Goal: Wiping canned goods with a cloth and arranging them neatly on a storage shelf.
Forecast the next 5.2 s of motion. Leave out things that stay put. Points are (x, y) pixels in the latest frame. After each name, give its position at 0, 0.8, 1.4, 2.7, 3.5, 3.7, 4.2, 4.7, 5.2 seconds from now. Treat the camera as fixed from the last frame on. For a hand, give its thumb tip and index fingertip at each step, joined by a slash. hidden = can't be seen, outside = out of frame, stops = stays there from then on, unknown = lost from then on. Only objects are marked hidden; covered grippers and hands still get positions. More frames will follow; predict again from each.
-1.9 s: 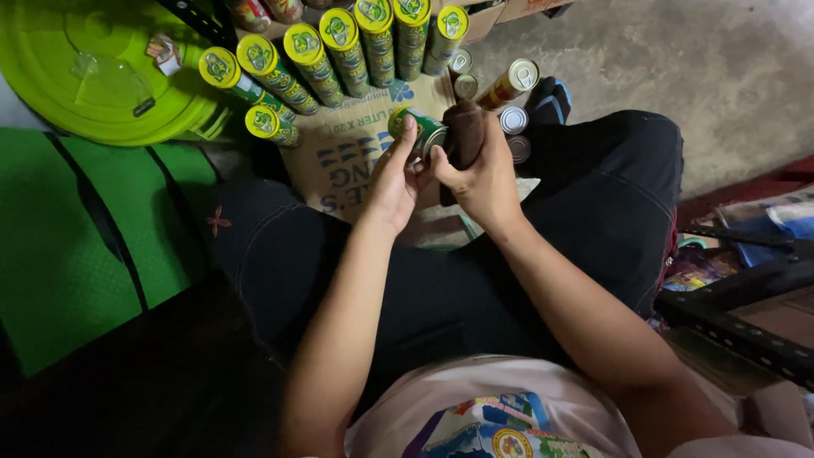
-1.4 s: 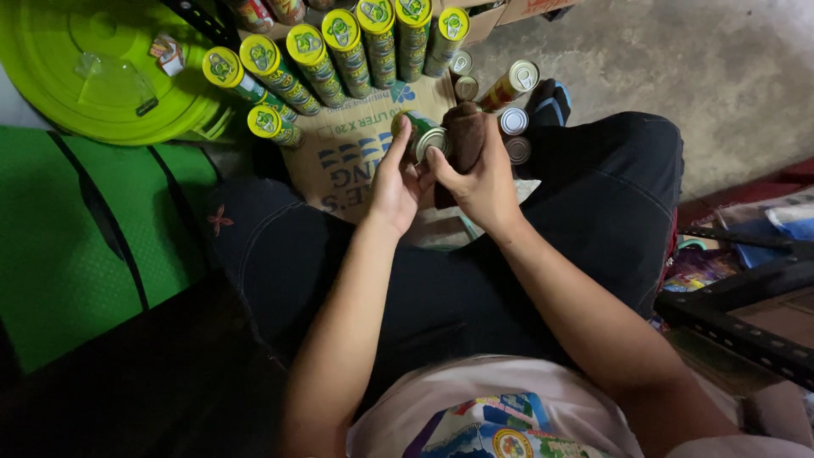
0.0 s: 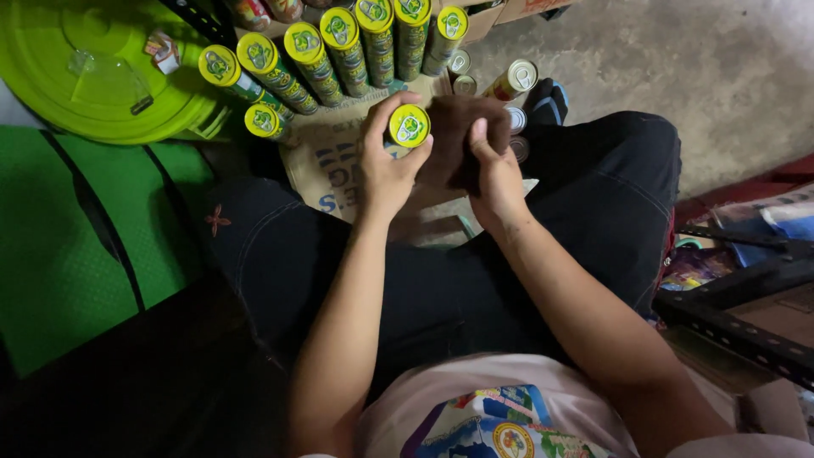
brown cloth: (460, 137) (440, 146) (446, 149) (451, 151) (445, 163) (438, 161) (433, 164) (438, 165) (440, 165)
green sardine can with yellow lid: (408, 129) (412, 145) (416, 149) (418, 150) hidden hidden hidden hidden hidden
left hand: (433, 142)/(419, 98) (426, 162)/(418, 125) (421, 162)/(426, 130) (417, 164)/(428, 125) (430, 169)/(439, 134) (430, 172)/(437, 133) (431, 177)/(435, 137) (424, 175)/(436, 131) (432, 177)/(439, 130)
right hand: (478, 115)/(469, 127) (434, 175)/(455, 152) (433, 175)/(459, 158) (434, 171)/(449, 152) (439, 182)/(448, 168) (439, 180)/(452, 165) (437, 183)/(457, 172) (441, 181)/(456, 175) (445, 183)/(455, 173)

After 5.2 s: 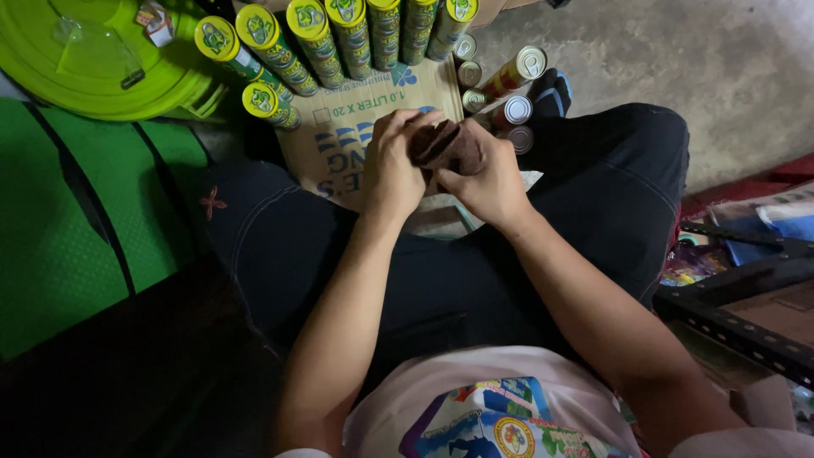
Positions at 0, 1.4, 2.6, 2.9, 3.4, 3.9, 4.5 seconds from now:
brown cloth: (446, 148) (476, 122) (411, 184) stops
green sardine can with yellow lid: hidden (411, 112) (431, 108) (442, 106) (459, 54) hidden hidden
green sardine can with yellow lid: hidden hidden (402, 105) (413, 101) (424, 61) hidden hidden
left hand: (432, 166)/(441, 117) (429, 124)/(417, 77) (434, 100)/(407, 75) (422, 100)/(416, 71) (443, 80)/(423, 31) unknown
right hand: (447, 171)/(458, 161) (465, 122)/(492, 98) (452, 135)/(453, 106) (456, 130)/(459, 102) (444, 102)/(472, 41) unknown

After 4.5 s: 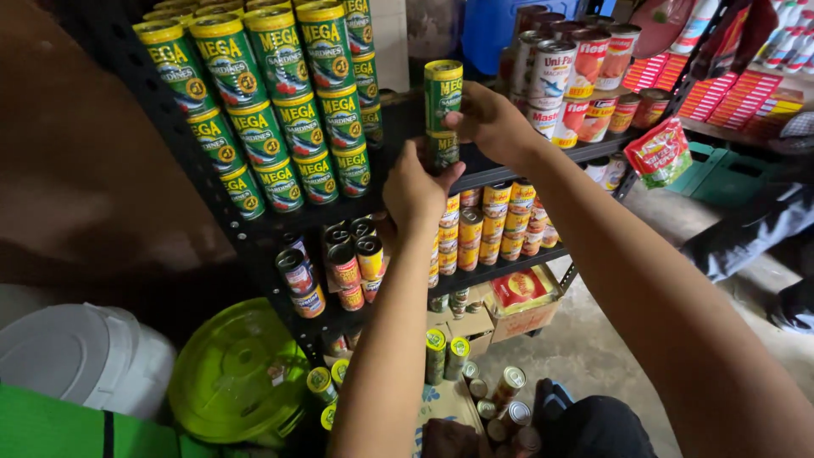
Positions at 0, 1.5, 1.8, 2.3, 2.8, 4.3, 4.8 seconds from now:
brown cloth: (448, 440) (428, 430) (443, 430) (442, 423) (450, 422) (436, 409) (419, 402)
yellow and green sardine cans: (331, 417) (331, 417) (327, 412) (322, 411) (317, 400) hidden hidden
left hand: (457, 171)/(428, 148) (384, 335)/(392, 316) (345, 412)/(309, 400) (336, 413)/(311, 404) (333, 387)/(300, 397) (422, 403)/(436, 396) (409, 396)/(440, 380)
right hand: (449, 121)/(439, 94) (448, 408)/(446, 403) (457, 418)/(459, 411) (462, 423)/(468, 389) (460, 422)/(473, 404) (436, 416)/(422, 377) (436, 423)/(414, 380)

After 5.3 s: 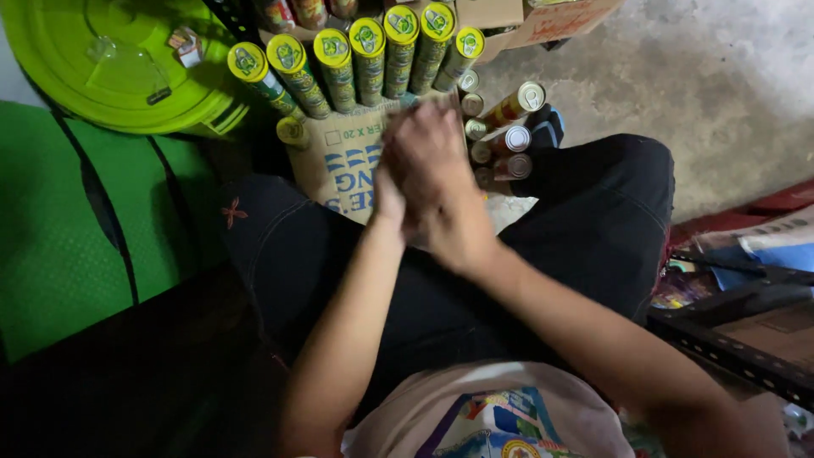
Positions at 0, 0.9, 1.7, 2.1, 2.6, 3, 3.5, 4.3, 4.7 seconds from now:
brown cloth: (404, 153) (421, 147) (428, 145) (412, 157) (412, 155) (414, 186) (418, 183) (475, 139) (450, 160)
left hand: (393, 133)/(427, 131) (403, 137)/(444, 133) (414, 130)/(438, 131) (402, 129)/(424, 127) (392, 137)/(429, 133) (383, 116)/(423, 121) (386, 125)/(405, 130) (412, 116)/(431, 136) (411, 142)/(431, 142)
right hand: (424, 190)/(407, 132) (424, 177)/(426, 112) (430, 168)/(430, 111) (423, 186)/(420, 133) (425, 194)/(424, 127) (411, 222)/(414, 158) (416, 211)/(417, 151) (457, 151)/(485, 118) (442, 192)/(453, 157)

